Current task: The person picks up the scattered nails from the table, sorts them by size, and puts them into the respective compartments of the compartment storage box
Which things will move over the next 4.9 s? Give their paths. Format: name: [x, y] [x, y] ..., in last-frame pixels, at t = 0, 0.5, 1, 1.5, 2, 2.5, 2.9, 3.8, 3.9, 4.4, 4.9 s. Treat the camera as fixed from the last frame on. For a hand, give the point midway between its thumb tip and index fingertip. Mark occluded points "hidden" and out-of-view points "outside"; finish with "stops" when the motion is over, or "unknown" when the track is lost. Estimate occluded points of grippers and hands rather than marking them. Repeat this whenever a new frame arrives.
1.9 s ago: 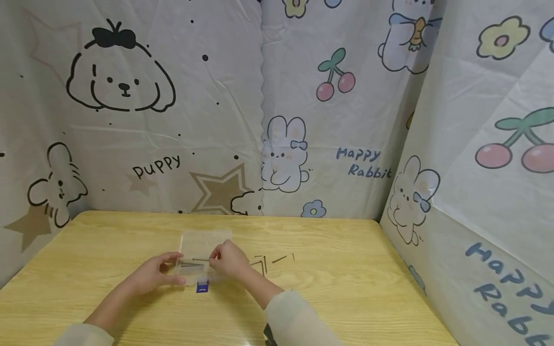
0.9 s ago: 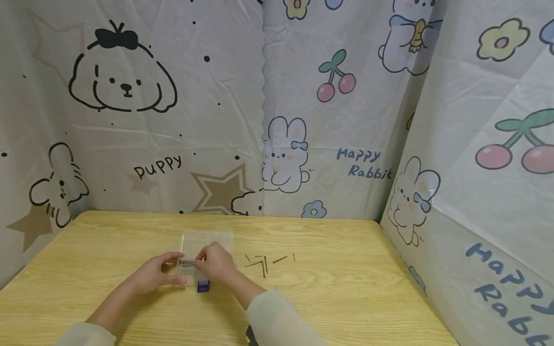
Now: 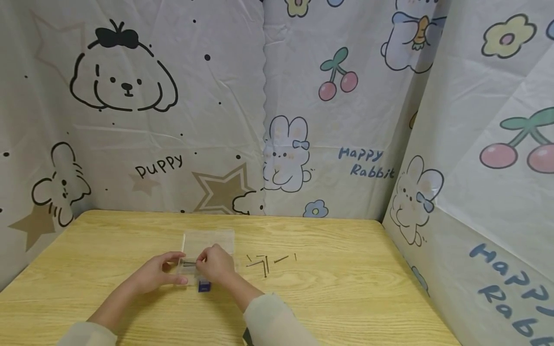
medium metal nail: [281, 259] [281, 259] [281, 259] [281, 259] [281, 259] [282, 259] [282, 259] [281, 258] [281, 257] [275, 253] [268, 252]
right hand: [201, 262] [202, 258] [218, 256] [248, 252] [275, 249] [289, 253] [287, 254] [288, 256] [288, 256] [282, 253] [276, 252]

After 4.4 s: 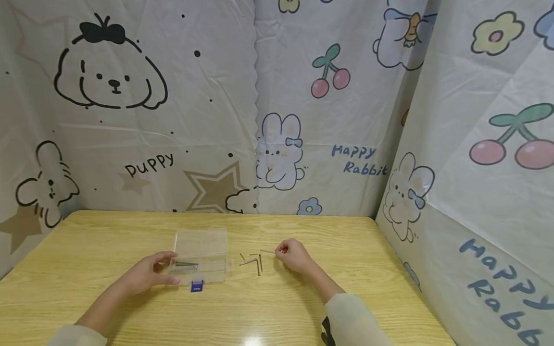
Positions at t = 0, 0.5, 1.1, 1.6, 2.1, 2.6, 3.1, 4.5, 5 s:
medium metal nail: [268, 252] [261, 250] [246, 247] [232, 249] [217, 255] [210, 259] [208, 261] [212, 265] [212, 265]
right hand: [275, 251] [270, 250] [255, 247] [241, 249] [228, 254] [221, 258] [219, 260] [231, 254] [250, 253]

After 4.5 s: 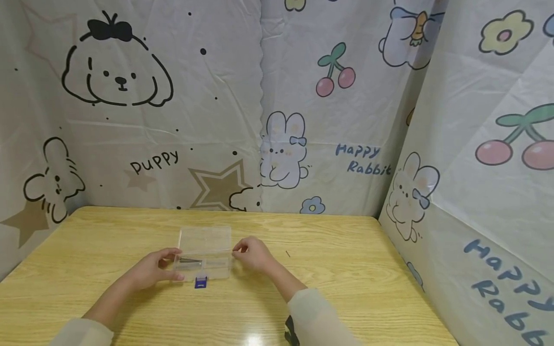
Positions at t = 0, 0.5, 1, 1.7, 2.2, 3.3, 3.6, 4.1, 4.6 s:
medium metal nail: [264, 261] [264, 261] [264, 261] [264, 260] [265, 259] [269, 250] [264, 248] [252, 251] [237, 253]
right hand: [234, 251] [254, 251] [267, 250] [264, 258] [267, 263] [277, 253] [273, 251] [261, 252] [247, 254]

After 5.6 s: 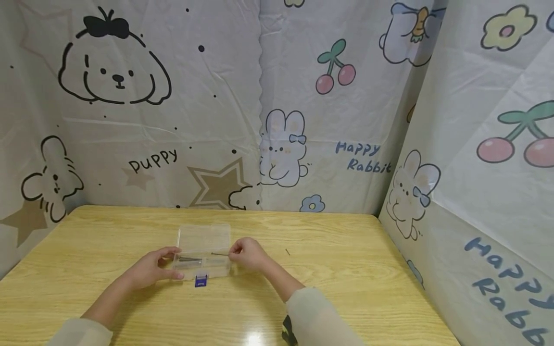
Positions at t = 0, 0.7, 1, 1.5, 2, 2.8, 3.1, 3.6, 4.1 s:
right hand: [231, 254] [226, 256] [226, 256] [225, 251] [243, 250] [264, 258] [263, 265] [263, 268] [271, 264]

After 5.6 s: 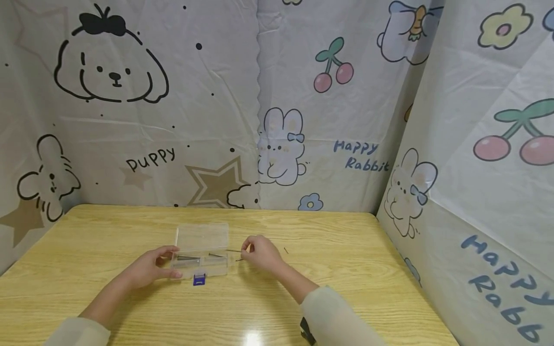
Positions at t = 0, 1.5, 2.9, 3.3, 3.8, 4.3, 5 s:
medium metal nail: [233, 251] [211, 253] [214, 255] [215, 256] hidden hidden hidden
right hand: [243, 251] [222, 252] [222, 251] [233, 248] [252, 251] [253, 253] [253, 256]

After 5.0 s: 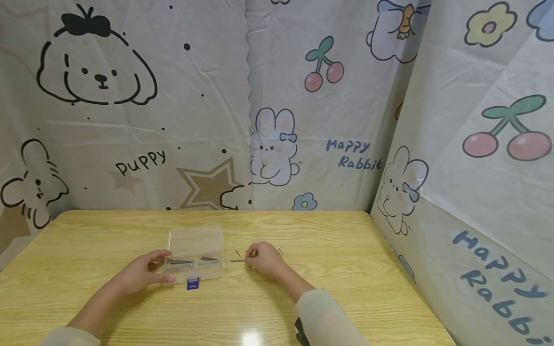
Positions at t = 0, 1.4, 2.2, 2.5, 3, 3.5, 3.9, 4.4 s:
medium metal nail: [238, 260] [243, 254] [231, 253] [227, 252] [218, 252] [210, 254] stops
right hand: [248, 258] [252, 253] [241, 252] [238, 251] [229, 251] [222, 252] [218, 252] [216, 252]

